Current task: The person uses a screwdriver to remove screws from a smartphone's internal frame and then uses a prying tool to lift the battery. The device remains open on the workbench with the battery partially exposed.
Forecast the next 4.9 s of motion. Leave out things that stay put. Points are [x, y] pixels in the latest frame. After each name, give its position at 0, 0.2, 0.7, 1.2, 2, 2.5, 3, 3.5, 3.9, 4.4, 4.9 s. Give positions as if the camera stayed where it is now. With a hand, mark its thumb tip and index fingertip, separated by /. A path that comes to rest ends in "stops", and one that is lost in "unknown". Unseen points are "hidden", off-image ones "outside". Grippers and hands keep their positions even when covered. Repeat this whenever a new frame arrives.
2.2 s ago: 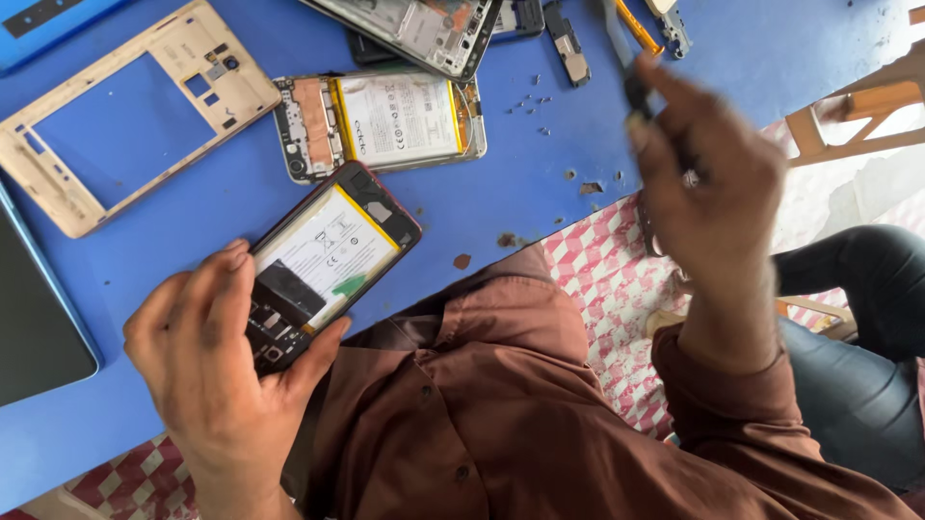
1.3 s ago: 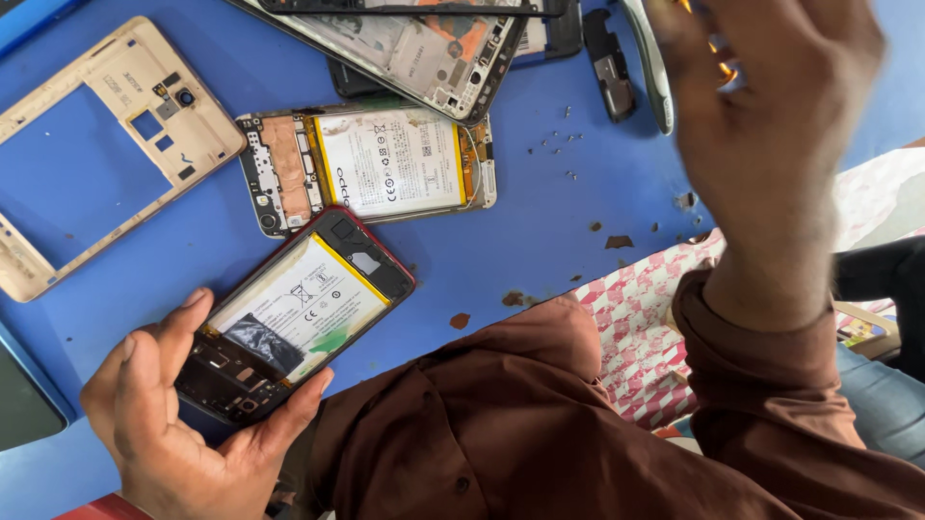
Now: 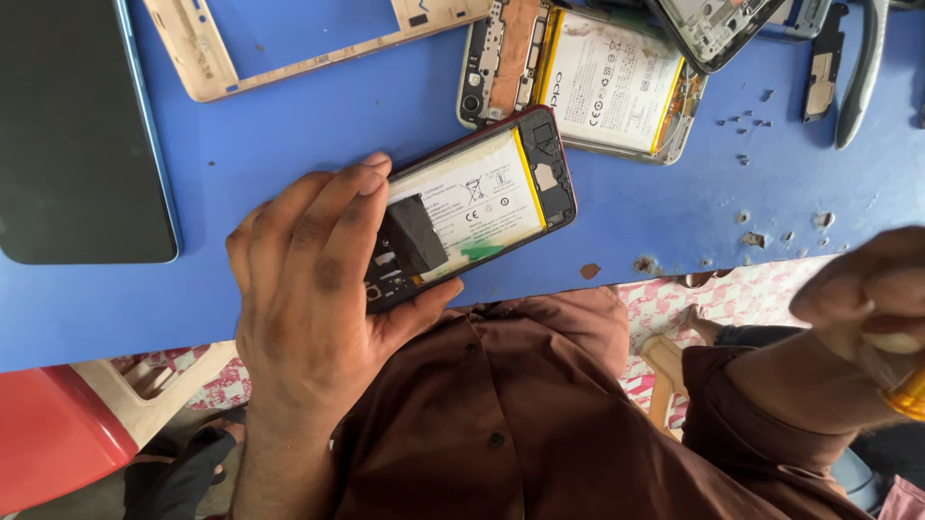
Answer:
orange precision screwdriver: [905, 393] [814, 284] [668, 204] [685, 231] [631, 280] [628, 268] [609, 291] stops
left hand: [471, 279]/[374, 174] [463, 282]/[365, 184] [453, 291]/[376, 204] [459, 291]/[386, 210] [456, 295]/[390, 206] [456, 290]/[389, 196] [451, 297]/[384, 202] [453, 300]/[380, 205] [452, 297]/[379, 202] stops
right hand: [882, 245]/[912, 229] [856, 250]/[885, 215] [657, 199]/[824, 115] [674, 241]/[789, 181] [588, 268]/[698, 275] [626, 245]/[687, 252] [570, 267]/[640, 285] [549, 279]/[627, 295] [545, 278]/[594, 302] [555, 273]/[613, 290] [550, 292]/[613, 308]

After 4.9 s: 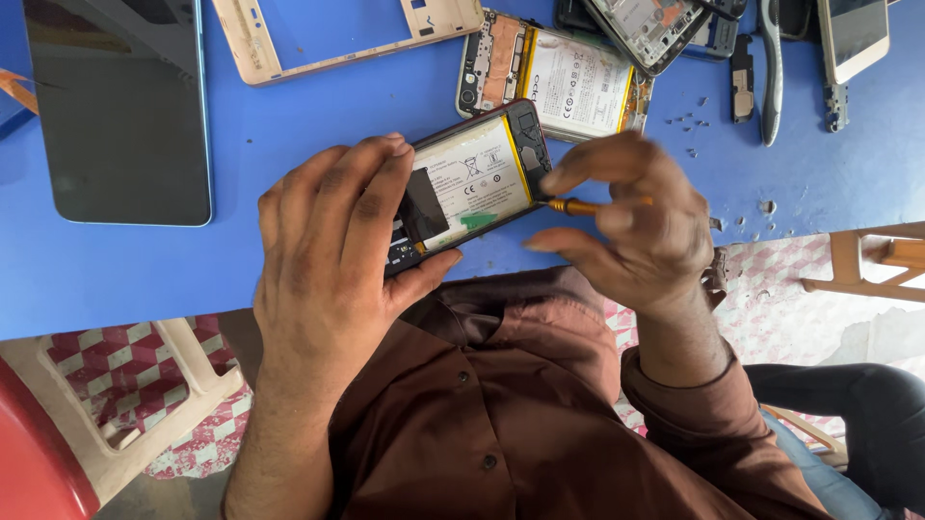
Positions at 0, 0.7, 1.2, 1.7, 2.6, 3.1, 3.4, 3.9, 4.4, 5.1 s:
open red smartphone with exposed battery: [448, 191] [452, 194] [449, 191] [407, 214] [449, 182] [447, 186] [445, 184] [446, 186] [447, 183] [441, 189]
orange precision screwdriver: [590, 208] [571, 199] hidden hidden [605, 177] [615, 163] [629, 163] [619, 172] [600, 191] [610, 189]
left hand: [455, 264]/[403, 159] [454, 264]/[404, 162] [434, 255]/[392, 175] [401, 261]/[369, 170] [456, 258]/[397, 154] stops
right hand: [543, 233]/[596, 209] [557, 223]/[615, 196] [576, 203]/[593, 212] [552, 252]/[562, 227] [567, 206]/[645, 151] [586, 183]/[678, 107] [601, 177]/[709, 106] [586, 184]/[681, 123] [552, 212]/[642, 166] [566, 199]/[678, 149]

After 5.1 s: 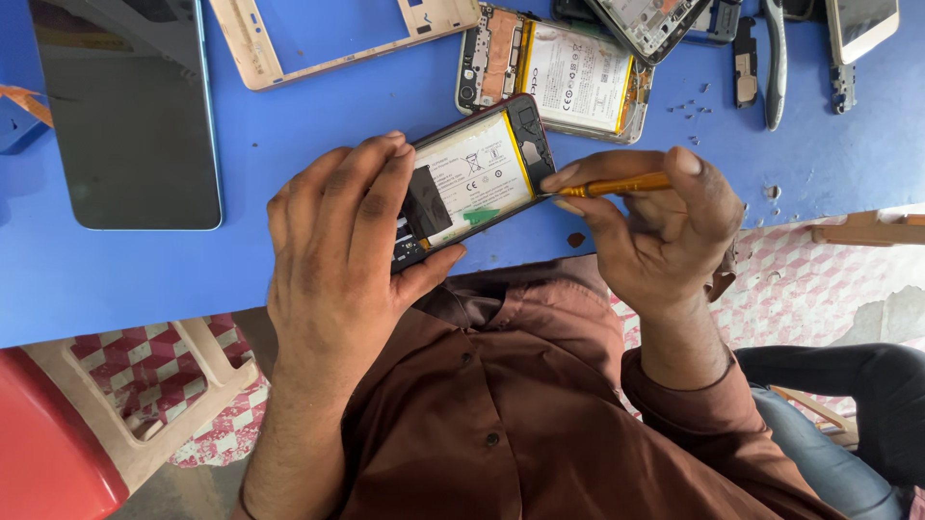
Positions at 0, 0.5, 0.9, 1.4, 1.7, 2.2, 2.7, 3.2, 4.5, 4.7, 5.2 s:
orange precision screwdriver: [619, 185] [626, 182] [655, 151] [633, 178] [626, 190] [627, 178] [640, 176] [635, 176] [646, 202] [639, 201] [638, 203]
right hand: [574, 194]/[686, 147] [578, 194]/[692, 150] [604, 165]/[747, 103] [584, 188]/[713, 129] [583, 192]/[694, 157] [570, 201]/[705, 147] [601, 182]/[719, 134] [607, 177]/[711, 134] [618, 194]/[734, 173] [613, 190]/[727, 168] [609, 194]/[722, 174]

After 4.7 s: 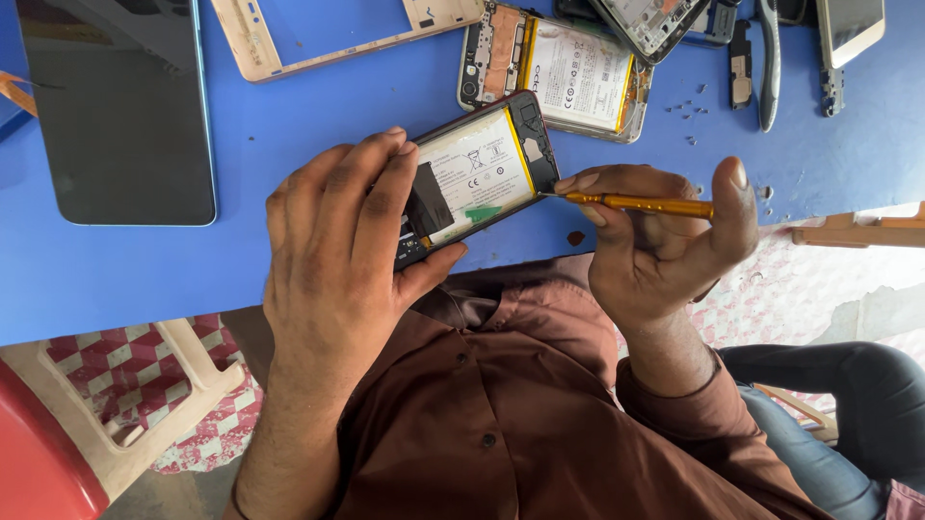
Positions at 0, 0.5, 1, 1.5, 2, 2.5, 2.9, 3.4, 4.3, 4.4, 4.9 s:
open red smartphone with exposed battery: [454, 185] [454, 184] [452, 186] [451, 187] [453, 186] [453, 181] [474, 176] [471, 169] [478, 191] [464, 178] [405, 143]
orange precision screwdriver: [639, 204] [638, 206] [638, 210] [625, 212] [679, 183] [683, 167] [677, 148] [642, 190] [657, 212] [669, 201] [635, 203]
right hand: [612, 192]/[729, 171] [608, 197]/[724, 177] [607, 199]/[725, 184] [575, 198]/[695, 174] [638, 178]/[815, 112] [663, 159]/[829, 91] [653, 142]/[770, 81] [632, 176]/[703, 154] [645, 198]/[734, 183] [654, 186]/[751, 173] [623, 186]/[667, 171]

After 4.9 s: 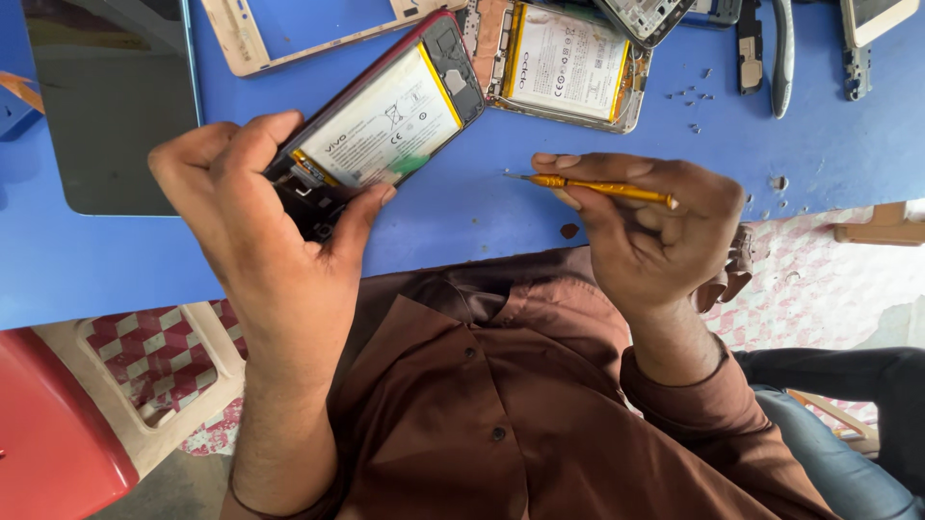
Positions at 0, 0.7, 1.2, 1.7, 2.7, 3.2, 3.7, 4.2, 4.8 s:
open red smartphone with exposed battery: [369, 130] [383, 141] [397, 149] [392, 156] [399, 153] [431, 186] [443, 201] stops
orange precision screwdriver: [600, 188] [688, 200] [801, 155] [837, 124] [884, 150] [684, 143] [625, 139] [603, 146] [587, 150]
left hand: [391, 198]/[290, 136] [423, 219]/[303, 116] [429, 222]/[320, 127] [413, 226]/[320, 148] [422, 224]/[325, 119] [428, 253]/[385, 146] [439, 264]/[397, 168] [443, 281]/[402, 168] [444, 282]/[403, 167]
right hand: [589, 171]/[628, 153] [677, 179]/[747, 187] [787, 145]/[892, 133] [832, 121]/outside [879, 150]/outside [655, 161]/[798, 101] [605, 150]/[715, 86] [584, 162]/[671, 95] [574, 159]/[645, 101]

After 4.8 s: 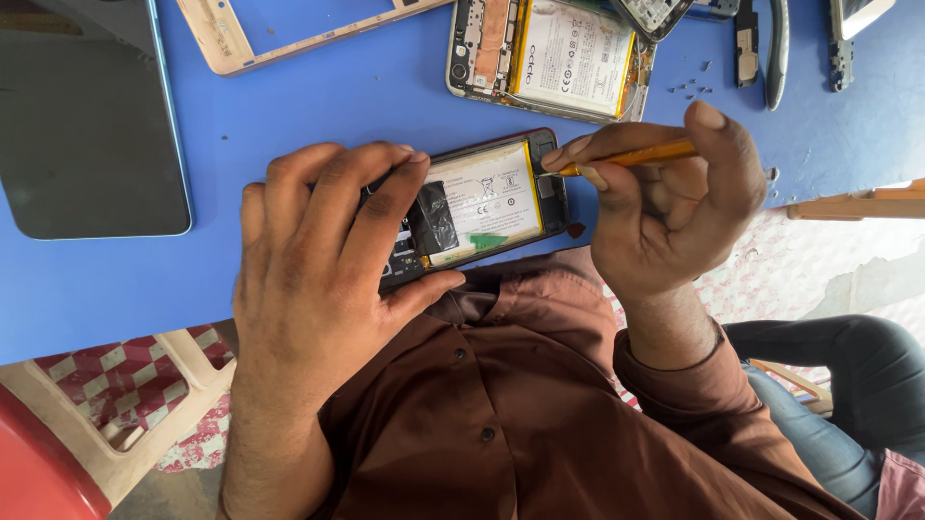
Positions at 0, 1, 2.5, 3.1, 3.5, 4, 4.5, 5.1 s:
orange precision screwdriver: [630, 157] [590, 166] [592, 161] [589, 172] [596, 162] [606, 151] [630, 146] [650, 138]
right hand: [608, 165]/[709, 108] [576, 173]/[603, 123] [565, 176]/[626, 111] [563, 185]/[632, 122] [563, 177]/[626, 107] [568, 166]/[643, 93] [582, 171]/[698, 83] [604, 150]/[735, 66]

